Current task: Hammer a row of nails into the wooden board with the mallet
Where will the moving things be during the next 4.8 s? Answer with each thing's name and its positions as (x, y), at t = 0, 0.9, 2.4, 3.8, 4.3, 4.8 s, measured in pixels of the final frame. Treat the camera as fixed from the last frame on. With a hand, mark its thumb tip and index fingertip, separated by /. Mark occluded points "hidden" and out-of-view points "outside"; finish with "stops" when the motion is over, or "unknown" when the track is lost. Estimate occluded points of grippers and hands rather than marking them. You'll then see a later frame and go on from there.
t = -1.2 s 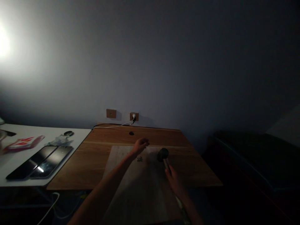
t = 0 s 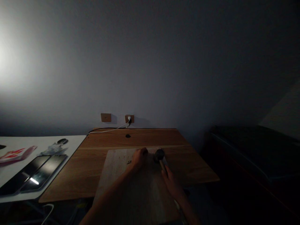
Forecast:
rubber mallet with wooden handle: (163, 166) hidden (159, 170) (155, 167) stops
small metal nail: hidden hidden hidden hidden (143, 159) (138, 153)
left hand: (145, 153)/(148, 154) (145, 155)/(148, 150) (140, 155)/(144, 154) (133, 149)/(135, 147) (139, 160)/(142, 161) (135, 157)/(139, 154)

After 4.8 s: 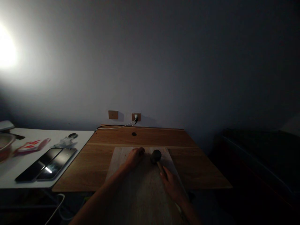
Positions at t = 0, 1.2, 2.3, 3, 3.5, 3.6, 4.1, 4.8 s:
rubber mallet with wooden handle: (161, 168) (157, 170) (158, 171) (157, 171) (153, 164) (148, 159) (147, 159) (153, 168)
left hand: (141, 156)/(145, 153) (142, 162)/(144, 163) (136, 156)/(139, 154) (136, 156)/(139, 154) (137, 156)/(140, 150) (136, 155)/(139, 150) (136, 157)/(138, 152) (129, 155)/(133, 155)
right hand: (161, 171)/(160, 165) (157, 175)/(156, 168) (158, 175)/(157, 169) (157, 175)/(157, 169) (152, 167)/(151, 162) (147, 162)/(147, 157) (147, 163)/(147, 157) (153, 173)/(152, 167)

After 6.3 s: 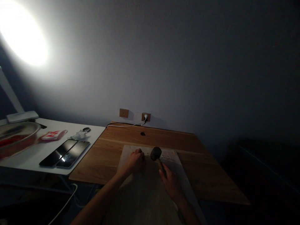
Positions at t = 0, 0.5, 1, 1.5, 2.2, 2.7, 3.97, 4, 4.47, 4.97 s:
rubber mallet with wooden handle: (161, 166) (162, 171) (163, 171) (162, 169) (149, 161) (158, 171) (159, 173) (158, 173) (158, 173) (145, 161)
left hand: (142, 161)/(143, 160) (144, 161)/(145, 161) (135, 154)/(138, 155) (137, 155)/(141, 150) (136, 156)/(139, 149) (139, 166)/(138, 168) (131, 155)/(135, 154) (132, 154)/(135, 154) (131, 155)/(135, 154) (131, 155)/(136, 148)
right hand: (160, 169)/(158, 163) (161, 176)/(160, 170) (162, 176)/(161, 170) (159, 172)/(158, 166) (149, 163)/(147, 158) (158, 175)/(157, 169) (159, 178)/(157, 172) (159, 178)/(157, 172) (158, 178)/(158, 172) (146, 164)/(144, 159)

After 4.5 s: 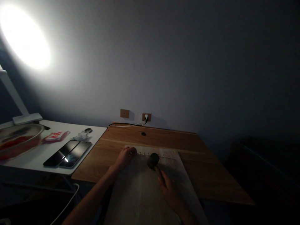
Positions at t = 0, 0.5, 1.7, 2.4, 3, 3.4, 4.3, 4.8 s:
rubber mallet with wooden handle: (158, 172) (147, 160) hidden (226, 188) stops
light wooden board: (152, 185) (152, 185) (152, 185) (154, 185) (201, 185) (214, 184) stops
small metal nail: (132, 153) (134, 151) hidden (138, 153) hidden hidden hidden hidden
left hand: (132, 154)/(136, 154) (132, 154)/(136, 148) (133, 154)/(135, 148) (128, 181)/(130, 172) (183, 199)/(181, 186) (190, 196)/(189, 184) (143, 171)/(144, 172) (178, 160)/(180, 157)
right hand: (159, 177)/(159, 171) (146, 163)/(144, 159) unknown

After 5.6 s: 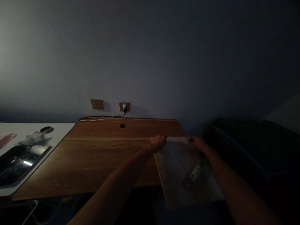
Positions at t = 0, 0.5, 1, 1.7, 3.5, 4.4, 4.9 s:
light wooden board: (186, 167) (186, 167) (186, 167) (186, 167) (144, 169) (78, 171) (94, 170)
right hand: (190, 142)/(187, 142) (186, 142)/(183, 142) (181, 141)/(177, 141) (178, 144)/(173, 144) (178, 184)/(178, 177) (111, 190)/(115, 172) (126, 186)/(123, 177)

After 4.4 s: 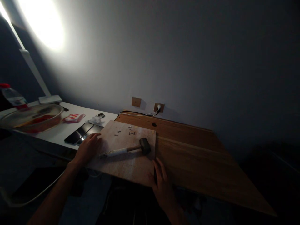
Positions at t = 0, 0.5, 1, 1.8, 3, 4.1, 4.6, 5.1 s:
rubber mallet with wooden handle: (129, 149) (129, 149) (129, 149) (129, 149) (203, 175) (203, 173) stops
light wooden board: (124, 150) (133, 153) (164, 171) stops
left hand: (101, 139)/(102, 135) (107, 146)/(110, 137) (134, 166)/(139, 158) (165, 152)/(164, 141) (182, 149)/(186, 148) (179, 148)/(184, 149) (177, 145)/(182, 146) (178, 147)/(182, 146)
right hand: (150, 174)/(152, 161) (161, 176)/(157, 168) (206, 196)/(203, 188) (183, 152)/(180, 151) (200, 186)/(203, 173) (199, 177)/(199, 172) unknown

